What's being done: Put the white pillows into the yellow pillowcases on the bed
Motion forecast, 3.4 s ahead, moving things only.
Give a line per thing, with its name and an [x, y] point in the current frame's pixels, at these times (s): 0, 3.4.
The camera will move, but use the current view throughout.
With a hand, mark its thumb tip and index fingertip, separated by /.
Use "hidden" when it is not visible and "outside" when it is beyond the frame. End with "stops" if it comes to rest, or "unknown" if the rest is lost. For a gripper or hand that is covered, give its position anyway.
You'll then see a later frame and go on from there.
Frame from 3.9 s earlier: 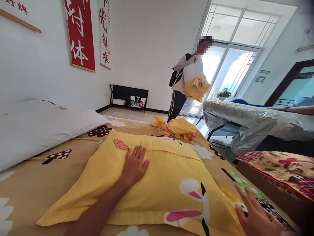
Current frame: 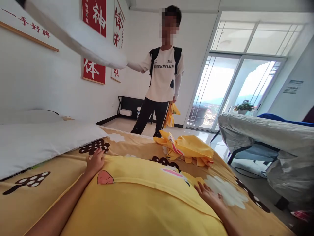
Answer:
pillow in yellow pillowcase: [142, 203] outside
left hand: [105, 159]/[107, 154] [15, 204]/[44, 189]
right hand: [200, 186]/[196, 181] outside

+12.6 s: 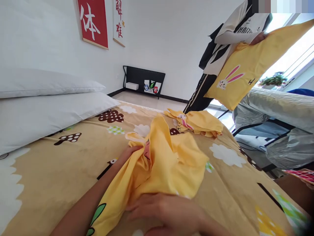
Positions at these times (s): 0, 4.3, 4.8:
yellow pillowcase with carrot print: [157, 167] [170, 178] [177, 187]
left hand: [144, 146]/[146, 144] [56, 180]/[61, 177] [168, 170]/[169, 158]

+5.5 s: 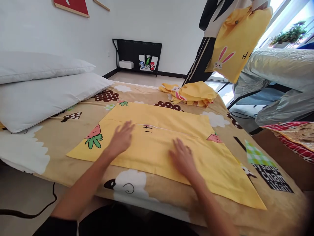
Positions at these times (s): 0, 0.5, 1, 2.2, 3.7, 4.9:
yellow pillowcase with carrot print: [159, 143] [160, 141] [159, 140] [158, 135] [152, 134] [157, 138]
left hand: [130, 133]/[134, 125] [160, 155]/[164, 147] [120, 144]/[118, 133] [132, 107]/[130, 104] [143, 110]/[142, 107] unknown
right hand: [170, 151]/[171, 141] [146, 150]/[141, 143] [196, 151]/[203, 144] [194, 121]/[196, 117] [160, 116]/[159, 112] [158, 118]/[159, 118]

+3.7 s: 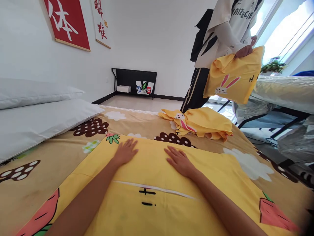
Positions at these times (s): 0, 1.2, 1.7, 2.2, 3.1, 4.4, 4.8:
yellow pillowcase with carrot print: [155, 190] [165, 213] [151, 188] [150, 182] [162, 195] hidden hidden
white pillow: [39, 123] [39, 123] outside outside [24, 127] hidden hidden
right hand: [166, 159]/[163, 150] [163, 167]/[164, 164] [167, 165]/[165, 163] [166, 164]/[164, 162] [171, 164]/[167, 157] unknown

